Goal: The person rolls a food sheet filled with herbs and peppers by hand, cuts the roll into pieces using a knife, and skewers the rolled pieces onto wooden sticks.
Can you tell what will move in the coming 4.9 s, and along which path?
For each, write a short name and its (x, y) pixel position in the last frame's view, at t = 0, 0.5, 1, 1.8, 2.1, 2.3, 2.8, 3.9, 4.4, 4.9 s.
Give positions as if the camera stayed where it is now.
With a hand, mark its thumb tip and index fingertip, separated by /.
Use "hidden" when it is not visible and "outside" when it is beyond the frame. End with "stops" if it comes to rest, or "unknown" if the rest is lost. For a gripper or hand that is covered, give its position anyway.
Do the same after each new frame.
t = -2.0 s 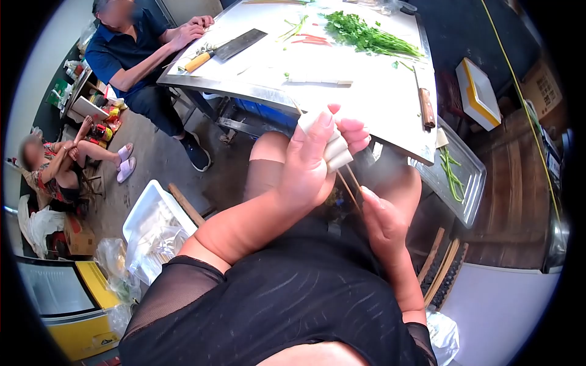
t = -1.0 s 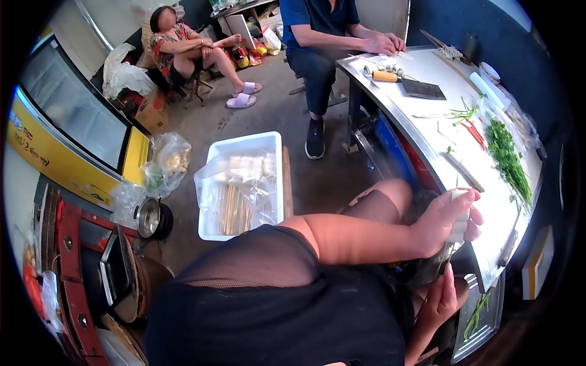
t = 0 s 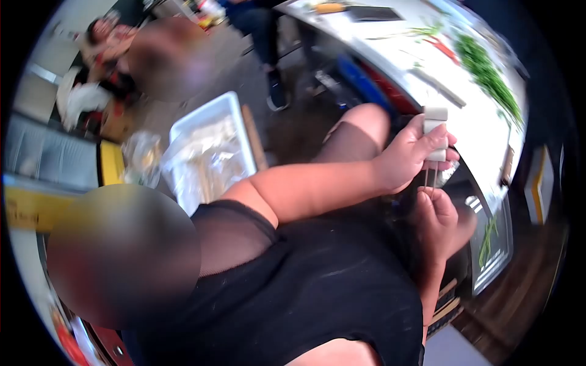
double wooden skewer of white rolls: (435, 142) (181, 195) (207, 137) (212, 134) hidden hidden hidden hidden hidden hidden
white tofu sheet roll piece: (459, 101) (459, 101) (459, 101) (459, 101) (459, 101) (459, 101) (459, 101) (474, 120) (469, 134) (461, 144)
left hand: (438, 124)/(442, 119) (186, 191)/(189, 182) (217, 138)/(212, 131) (219, 133)/(219, 129) (216, 199)/(218, 198) (271, 173)/(282, 163) (450, 41)/(447, 31) (481, 106)/(485, 101) (469, 131)/(472, 125) (464, 141)/(468, 132)
right hand: (419, 197)/(416, 192) (397, 169)/(391, 167) (404, 182)/(400, 181) (391, 181)/(387, 181) (397, 186)/(394, 178) (431, 283)/(442, 265) (505, 109)/(499, 95) (479, 135)/(479, 126) (482, 133)/(483, 127) (473, 148)/(476, 144)

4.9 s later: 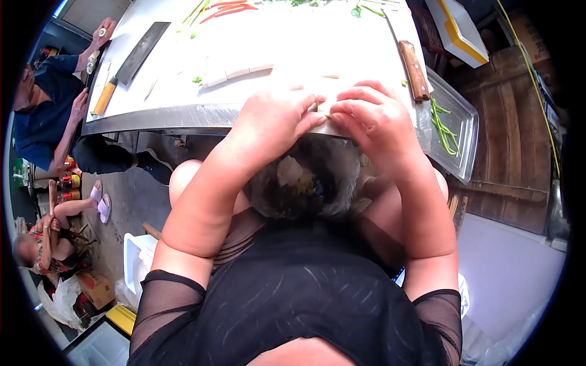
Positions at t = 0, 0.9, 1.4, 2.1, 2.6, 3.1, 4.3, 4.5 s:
white tofu sheet roll piece: (326, 108) (327, 80) (322, 103) (329, 113) (323, 102) (328, 115) (326, 105) (333, 96)
left hand: (322, 117)/(321, 97) (322, 98)/(317, 87) (315, 110)/(319, 94) (320, 117)/(317, 108) (319, 109)/(313, 97) (321, 118)/(318, 106) (324, 111)/(321, 95) (329, 105)/(322, 91)
right hand: (341, 116)/(341, 109) (328, 34)/(335, 23) (334, 108)/(334, 95) (337, 121)/(339, 105) (336, 106)/(334, 102) (335, 122)/(335, 112) (341, 111)/(341, 102) (344, 98)/(341, 89)

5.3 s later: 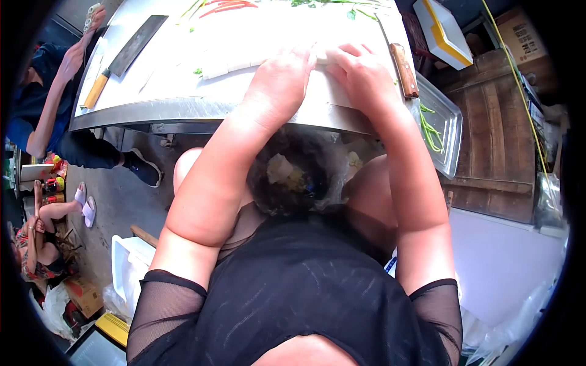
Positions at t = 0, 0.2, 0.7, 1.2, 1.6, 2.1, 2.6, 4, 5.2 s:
white tofu sheet roll piece: (320, 58) (325, 53) (324, 93) (331, 107) (328, 106) (324, 104) (319, 96) (337, 81) (305, 42)
single wooden skewer: hidden hidden hidden hidden hidden hidden (345, 134) (355, 100) hidden
left hand: (313, 63)/(316, 43) (307, 60)/(313, 32) (322, 102)/(327, 82) (317, 106)/(317, 90) (315, 103)/(310, 89) (321, 109)/(319, 94) (320, 101)/(315, 91) (337, 91)/(334, 75) (253, 44)/(258, 29)
right hand: (333, 66)/(329, 53) (331, 58)/(329, 53) (451, 157)/(446, 141) (423, 228)/(424, 230) (430, 229)/(428, 232) (390, 201)/(390, 181) (362, 178)/(360, 160) (356, 111)/(354, 100) (302, 49)/(304, 37)

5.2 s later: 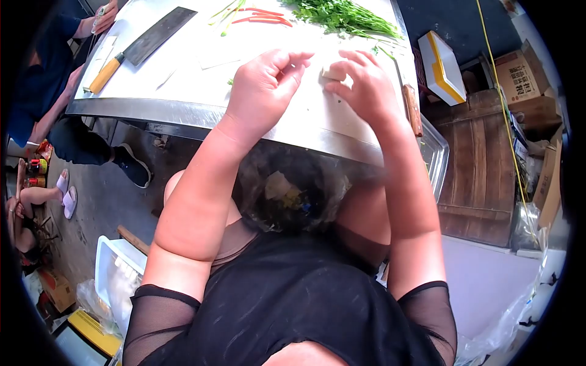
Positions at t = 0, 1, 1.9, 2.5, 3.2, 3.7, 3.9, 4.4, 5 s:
white tofu sheet roll piece: (335, 73) (385, 91) stops
white tofu sheet roll piece: hidden (321, 126) (325, 134) (331, 124) (337, 122) (334, 127) (339, 117) (330, 98) (337, 79)
left hand: (300, 69)/(307, 56) (321, 133)/(323, 119) (325, 140)/(320, 132) (329, 128)/(326, 120) (333, 126)/(330, 116) (333, 133)/(333, 119) (334, 120)/(330, 110) (325, 104)/(333, 86) (339, 91)/(331, 79)
right hand: (333, 81)/(338, 70) (341, 134)/(344, 129) (341, 142)/(340, 131) (336, 133)/(342, 116) (344, 134)/(351, 113) (346, 129)/(346, 123) (350, 120)/(350, 113) (346, 112)/(344, 103) (346, 87)/(335, 72)

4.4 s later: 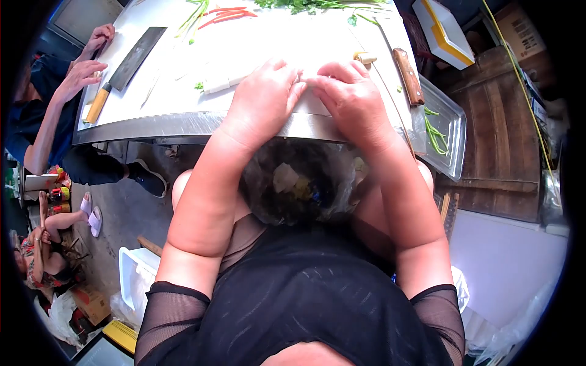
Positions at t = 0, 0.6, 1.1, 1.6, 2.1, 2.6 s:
white tofu sheet roll piece: (364, 59) (362, 61) (361, 62) (334, 129) (333, 128) (303, 92)
white tofu sheet roll piece: (304, 79) (300, 57) (298, 79) (296, 80) stops
single wooden skewer: (392, 99) (386, 94) (382, 90) (342, 133) (342, 131) (319, 106)
left hand: (298, 86)/(302, 66) (301, 69)/(298, 59) (304, 88)/(299, 73) (300, 82)/(291, 72) (298, 85)/(289, 73) (293, 83)/(293, 76)
right hand: (319, 90)/(315, 81) (307, 62)/(298, 50) (385, 98)/(388, 92) (369, 170)/(365, 154) (371, 166)/(366, 153) (341, 129)/(336, 121)

